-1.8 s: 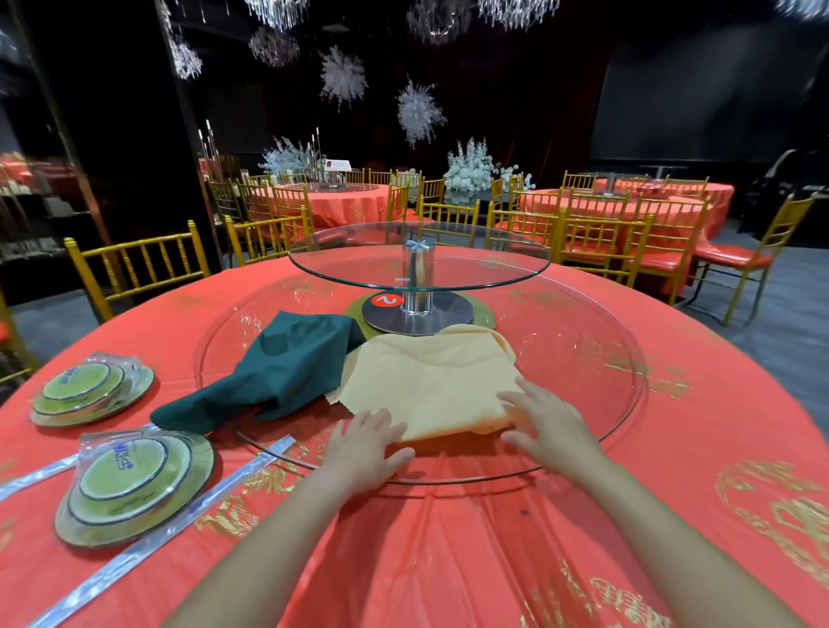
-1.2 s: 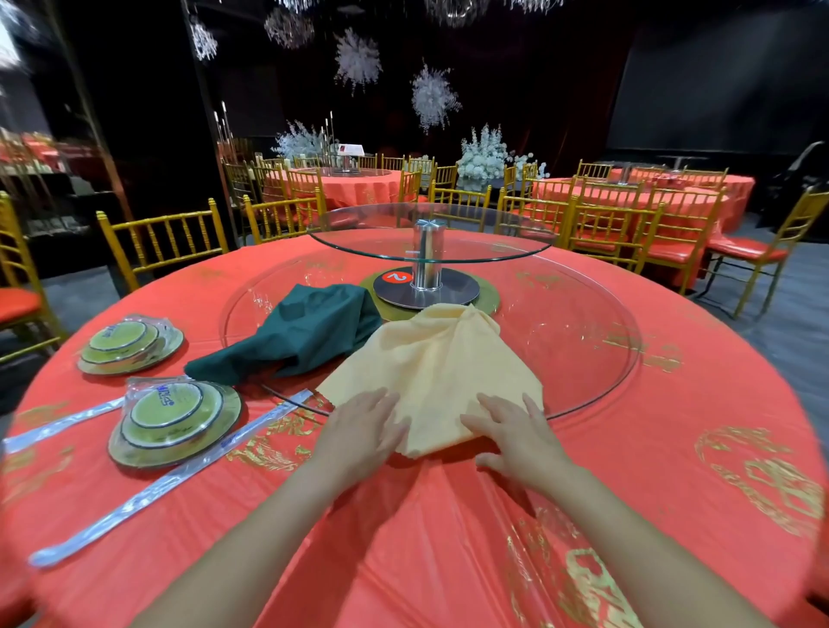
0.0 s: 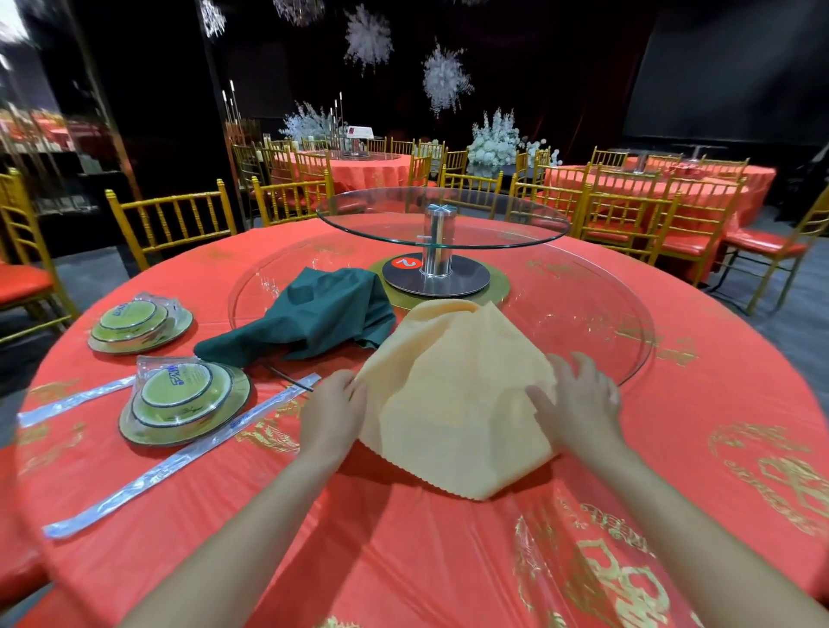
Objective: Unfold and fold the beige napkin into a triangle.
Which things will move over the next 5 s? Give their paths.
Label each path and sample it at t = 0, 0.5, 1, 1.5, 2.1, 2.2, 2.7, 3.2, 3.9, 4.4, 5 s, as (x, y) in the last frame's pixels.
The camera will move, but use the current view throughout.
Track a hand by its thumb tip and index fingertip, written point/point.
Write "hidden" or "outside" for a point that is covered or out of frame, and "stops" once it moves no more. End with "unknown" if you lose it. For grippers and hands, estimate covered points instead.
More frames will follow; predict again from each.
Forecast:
beige napkin: (456, 395) (448, 406) (419, 441) (391, 445) (406, 467) (403, 467) (438, 465) (432, 470) (426, 467) (452, 460) (459, 460)
left hand: (359, 386)/(360, 399) (375, 442)/(369, 399) (381, 525)/(382, 478) (490, 395)/(500, 349) (438, 435)/(441, 397) (437, 439)/(437, 392) (447, 436)/(427, 386) (421, 419)/(408, 383) (423, 413)/(414, 385) (429, 420)/(426, 392) (452, 411)/(445, 384)
right hand: (531, 387)/(552, 353) (458, 478)/(450, 432) (558, 455)/(581, 419) (511, 454)/(511, 456) (511, 420)/(533, 459) (491, 424)/(522, 459) (571, 395)/(568, 404) (559, 393)/(562, 408) (517, 404)/(526, 412) (582, 292)/(584, 289) (571, 409)/(579, 409)

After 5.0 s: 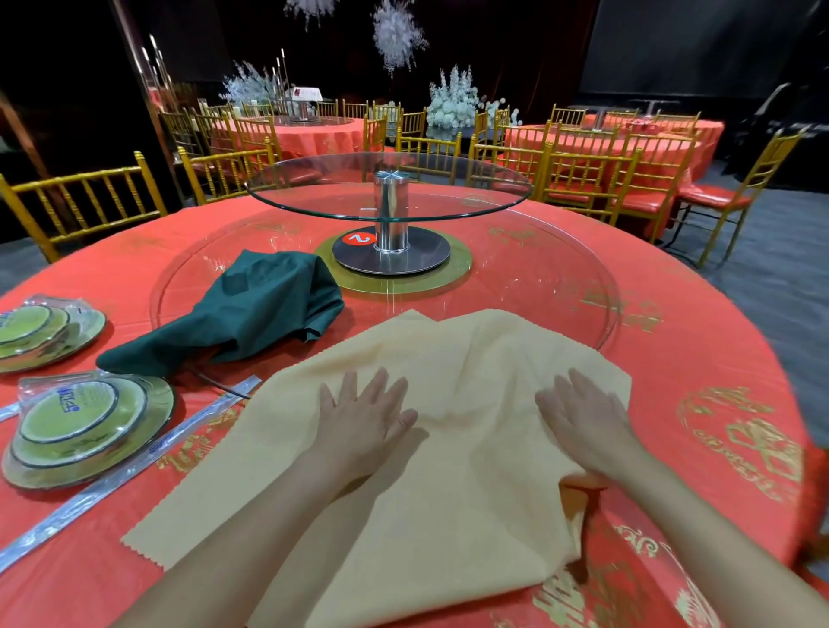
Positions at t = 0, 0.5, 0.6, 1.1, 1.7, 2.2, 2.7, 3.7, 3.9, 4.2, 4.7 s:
beige napkin: (421, 460) (457, 461) (463, 452) (453, 434) (444, 413) (438, 408) (447, 446) (450, 463) (447, 460) (470, 488) (473, 507)
left hand: (410, 408)/(402, 375) (432, 321)/(421, 307) (435, 320)/(431, 309) (454, 366)/(441, 334) (420, 365)/(406, 336) (442, 563)/(433, 467) (430, 559)/(414, 472) (423, 572)/(422, 499) (433, 591)/(431, 511) outside/(477, 589) outside/(380, 624)
right hand: (539, 393)/(547, 390) (599, 425)/(593, 451) (601, 435)/(590, 430) (630, 413)/(619, 402) (629, 455)/(598, 413) (578, 520)/(573, 506) (616, 504)/(613, 487) outside outside (632, 580)/(665, 608) (576, 392)/(599, 424)

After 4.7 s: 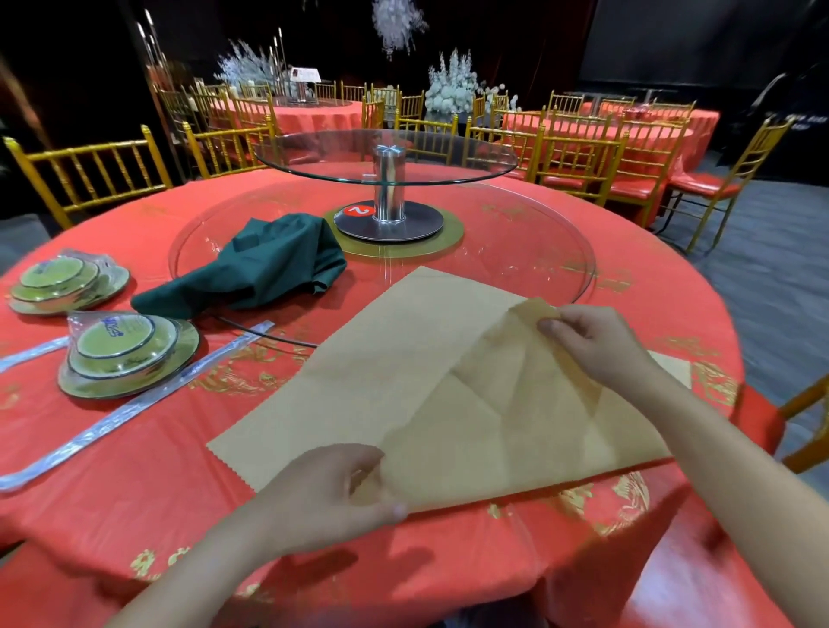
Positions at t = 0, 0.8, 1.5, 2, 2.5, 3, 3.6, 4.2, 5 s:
beige napkin: (453, 401) (423, 354) (416, 362) (428, 342) (437, 347) (431, 350) (407, 387) stops
left hand: (398, 499)/(379, 484) (336, 361)/(313, 371) (331, 349)/(302, 350) (388, 392)/(383, 366) (417, 438)/(417, 416) (348, 432)/(349, 424) (416, 474)/(409, 430) (367, 492)/(372, 443) (390, 423)/(359, 392)
right hand: (541, 320)/(558, 344) (443, 264)/(451, 276) (431, 270)/(452, 260) (485, 336)/(490, 324) (520, 414)/(511, 388) (518, 402)/(505, 393) (438, 480)/(427, 447) (478, 465)/(471, 417) (457, 401)/(510, 376)

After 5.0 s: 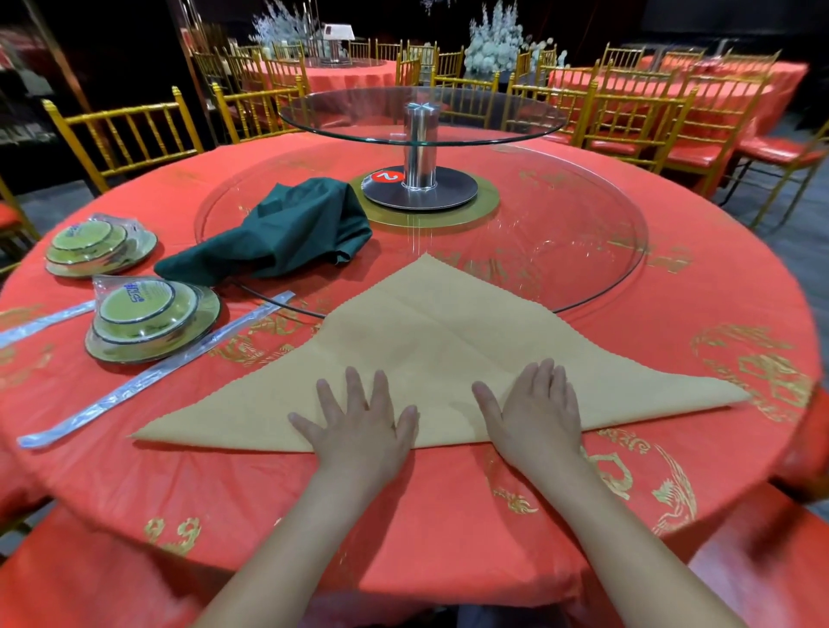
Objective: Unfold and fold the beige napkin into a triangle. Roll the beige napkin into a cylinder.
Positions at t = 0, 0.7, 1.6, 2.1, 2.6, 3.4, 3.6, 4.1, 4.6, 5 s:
beige napkin: (434, 366) (431, 368) (434, 365) (456, 364) (455, 364) (459, 361) (456, 366) (456, 376) (454, 376) (456, 386)
left hand: (410, 404)/(379, 369) (305, 399)/(274, 368) (318, 443)/(327, 439) (347, 428)/(347, 432) (344, 427)/(338, 429) (349, 425)/(349, 427) (336, 426)/(338, 429) (334, 423)/(351, 405) (356, 443)/(352, 431) (348, 442)/(348, 445)
right hand: (483, 385)/(543, 360) (586, 378)/(654, 371) (572, 424)/(561, 418) (594, 413)/(599, 422) (584, 420)/(596, 418) (587, 411)/(587, 418) (590, 428)/(590, 433) (579, 430)/(578, 420) (577, 433)/(576, 427) (590, 431)/(597, 441)

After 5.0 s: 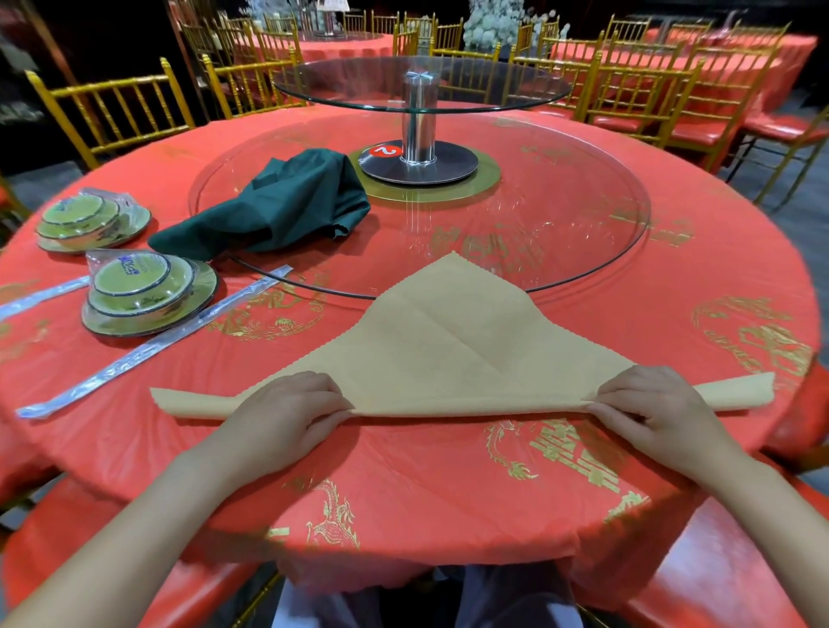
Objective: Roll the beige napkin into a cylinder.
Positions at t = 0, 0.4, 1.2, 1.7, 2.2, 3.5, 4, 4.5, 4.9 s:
left hand: (349, 411)/(349, 415) (347, 387)/(352, 380) (354, 407)/(346, 407) (348, 382)/(343, 374) (361, 404)/(348, 394) (378, 401)/(377, 398) (373, 395)/(387, 384) (388, 375)/(389, 376) (388, 372)/(391, 369)
right hand: (590, 398)/(597, 409) (584, 397)/(588, 393) (580, 399)/(581, 394) (573, 394)/(577, 390) (565, 401)/(573, 389) (545, 393)/(547, 395) (537, 395)/(538, 384) (542, 382)/(542, 380) (537, 378)/(535, 371)

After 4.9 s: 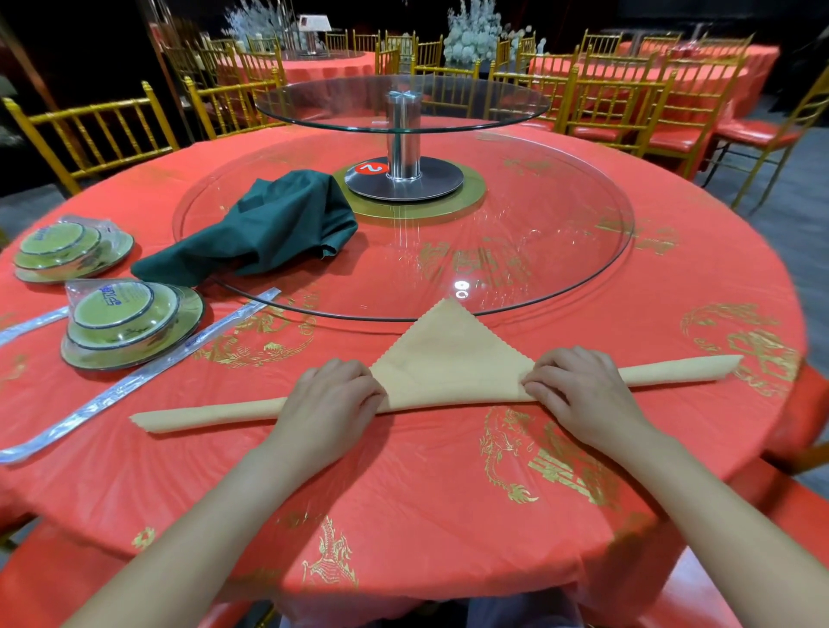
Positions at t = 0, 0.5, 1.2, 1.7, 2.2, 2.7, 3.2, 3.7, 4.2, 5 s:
beige napkin: (451, 374) (450, 366) (470, 355) (540, 339) (523, 348) (506, 350) (503, 341) (506, 344) stops
left hand: (382, 396)/(384, 392) (381, 380)/(378, 366) (393, 408)/(404, 386) (480, 400)/(493, 388) (451, 420)/(474, 408) (448, 436)/(476, 404) (444, 373)/(476, 406) (445, 429)/(475, 407) (449, 403)/(476, 401) (413, 452)/(427, 451)
right hand: (532, 395)/(530, 387) (529, 378)/(527, 368) (563, 358)/(556, 355) (621, 334)/(612, 326) (517, 410)/(521, 383) (352, 477)/(352, 480) (379, 442)/(392, 420) (370, 463)/(379, 456) (395, 445)/(402, 446) (410, 472)/(423, 452)

